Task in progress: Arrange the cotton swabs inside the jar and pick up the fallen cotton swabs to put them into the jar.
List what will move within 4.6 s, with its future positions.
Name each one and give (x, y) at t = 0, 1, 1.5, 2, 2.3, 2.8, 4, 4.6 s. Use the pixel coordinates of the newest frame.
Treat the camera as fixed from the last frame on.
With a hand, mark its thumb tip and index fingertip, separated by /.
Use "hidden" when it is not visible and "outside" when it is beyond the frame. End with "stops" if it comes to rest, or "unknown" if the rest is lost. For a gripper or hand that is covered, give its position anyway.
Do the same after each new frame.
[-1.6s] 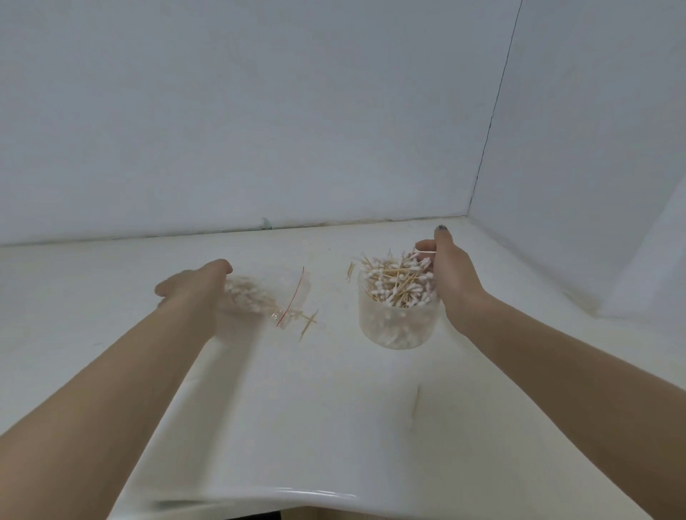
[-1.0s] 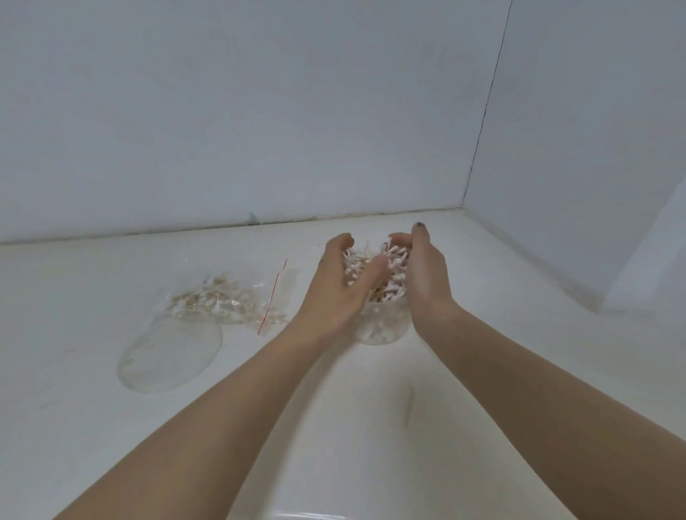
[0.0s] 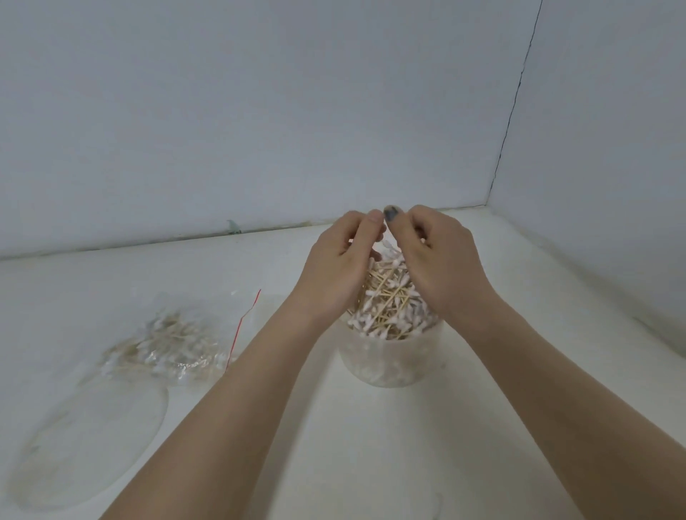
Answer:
bunch of wooden cotton swabs: (389, 297) (397, 296) (395, 296) (393, 293) (392, 297) (392, 302) (349, 294) (386, 313)
left hand: (371, 208)/(388, 231) (389, 285)/(385, 231) (356, 277)/(357, 261) (363, 240)/(364, 241) (361, 247)/(364, 247) (366, 254)/(363, 253) (358, 278)/(355, 278) (340, 248)/(351, 244)
right hand: (394, 207)/(413, 248) (420, 237)/(414, 238) (437, 201)/(427, 203) (431, 192)/(421, 194) (408, 238)/(394, 244) (397, 257)/(383, 263) (356, 319)/(346, 329) (377, 290)/(361, 296)

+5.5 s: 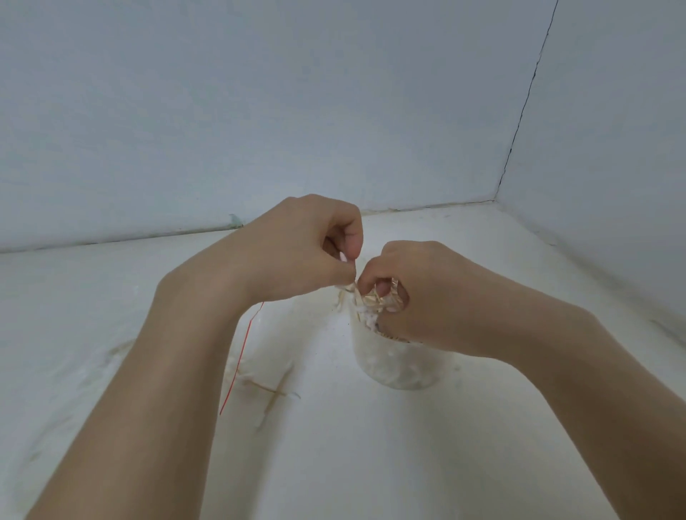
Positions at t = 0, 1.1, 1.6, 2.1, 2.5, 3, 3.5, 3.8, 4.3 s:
bunch of wooden cotton swabs: (377, 306) (407, 305) (407, 306) (399, 321) (395, 321) (397, 316) (394, 322) (406, 308) (388, 307)
left hand: (349, 268)/(355, 262) (359, 259)/(369, 252) (354, 269)/(360, 260) (377, 285)/(366, 295) (366, 277)/(365, 290) (359, 295)/(356, 287) (352, 245)/(353, 257) (374, 286)/(373, 293) (375, 289)/(374, 292)
right hand: (369, 317)/(357, 302) (406, 259)/(408, 268) (416, 246)/(420, 259) (384, 290)/(390, 303) (375, 301)/(372, 311) (398, 297)/(388, 301) (387, 317)/(381, 317) (430, 291)/(417, 284) (403, 329)/(406, 335)

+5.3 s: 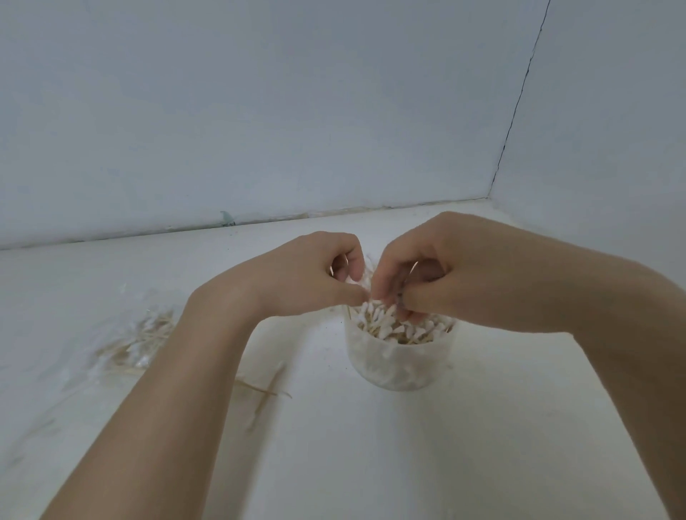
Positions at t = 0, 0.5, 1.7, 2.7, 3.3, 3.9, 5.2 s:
bunch of wooden cotton swabs: (397, 319) (401, 305) (396, 311) (402, 307) stops
left hand: (373, 294)/(357, 283) (370, 252)/(370, 262) (380, 298)/(391, 279) (385, 277)/(372, 289) (374, 259)/(375, 268) (372, 256)/(373, 266) (384, 261)/(380, 262)
right hand: (403, 293)/(373, 308) (438, 239)/(425, 232) (388, 287)/(393, 287) (415, 272)/(402, 257) (416, 264)/(406, 249) (397, 269)/(397, 279) (421, 261)/(406, 264)

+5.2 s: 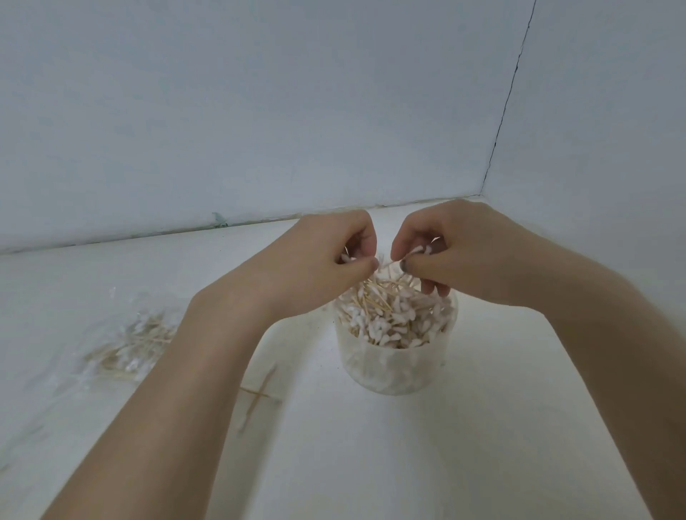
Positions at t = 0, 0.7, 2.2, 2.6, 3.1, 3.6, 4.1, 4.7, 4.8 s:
left hand: (374, 260)/(369, 261) (377, 255)/(379, 244) (362, 260)/(368, 251) (351, 277)/(362, 268) (361, 276)/(366, 282) (393, 276)/(373, 292) (389, 287)/(378, 289) (331, 231)/(335, 242) (325, 232)/(326, 243)
right hand: (410, 259)/(395, 263) (411, 237)/(387, 240) (443, 202)/(426, 197) (422, 212)/(413, 210) (405, 250)/(389, 261) (387, 272)/(380, 269) (405, 275)/(387, 272) (399, 273)/(385, 271) (401, 287)/(385, 286)

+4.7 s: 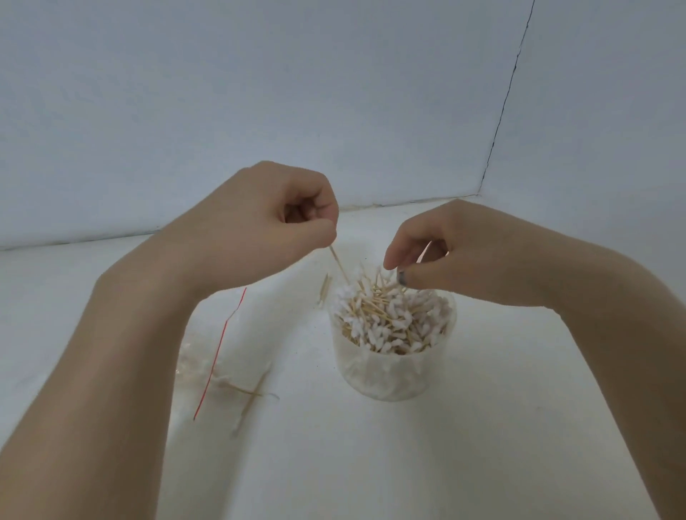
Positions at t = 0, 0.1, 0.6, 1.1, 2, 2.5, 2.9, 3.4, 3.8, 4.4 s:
bunch of wooden cotton swabs: (391, 315) (390, 318) (393, 316) (389, 318) (390, 321) (391, 319) (391, 320) (392, 322) (387, 331) (386, 344)
left hand: (327, 230)/(331, 241) (321, 231)/(322, 243) (363, 287)/(370, 299) (377, 280)/(354, 285) (368, 292)/(369, 299) (375, 265)/(366, 274) (371, 276)/(356, 282) (360, 289)/(352, 299) (361, 303)/(348, 292) (356, 296)/(364, 277)
right hand: (395, 273)/(382, 271) (398, 287)/(381, 286) (392, 239)/(374, 247) (374, 266)/(360, 274) (400, 265)/(359, 268) (389, 279)/(366, 278) (380, 282)/(386, 287) (390, 265)/(385, 268) (363, 294)/(352, 306) (350, 317)/(333, 330)

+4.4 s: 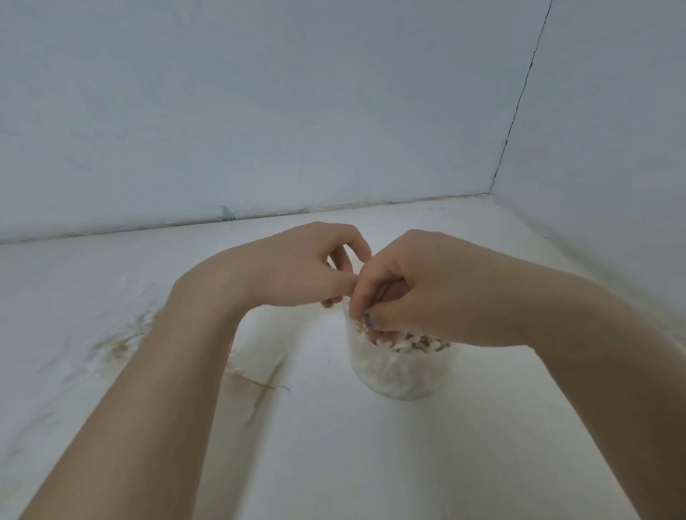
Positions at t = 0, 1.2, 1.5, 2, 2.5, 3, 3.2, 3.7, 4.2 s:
bunch of wooden cotton swabs: (402, 339) (405, 342) (408, 317) (408, 323) (407, 318) stops
left hand: (370, 291)/(378, 273) (376, 278)/(363, 278) (371, 264)/(366, 268) (374, 236)/(378, 235) (367, 217)/(372, 205) (376, 255)/(381, 243) (380, 248)/(380, 247) (390, 248)/(391, 256) (391, 257)/(393, 265)
right hand: (366, 312)/(349, 324) (359, 328)/(359, 329) (418, 240)/(408, 239) (377, 269)/(374, 252) (392, 261)/(376, 250) (402, 229)/(393, 225) (394, 244)/(385, 253) (401, 264)/(393, 256) (418, 245)/(409, 234)

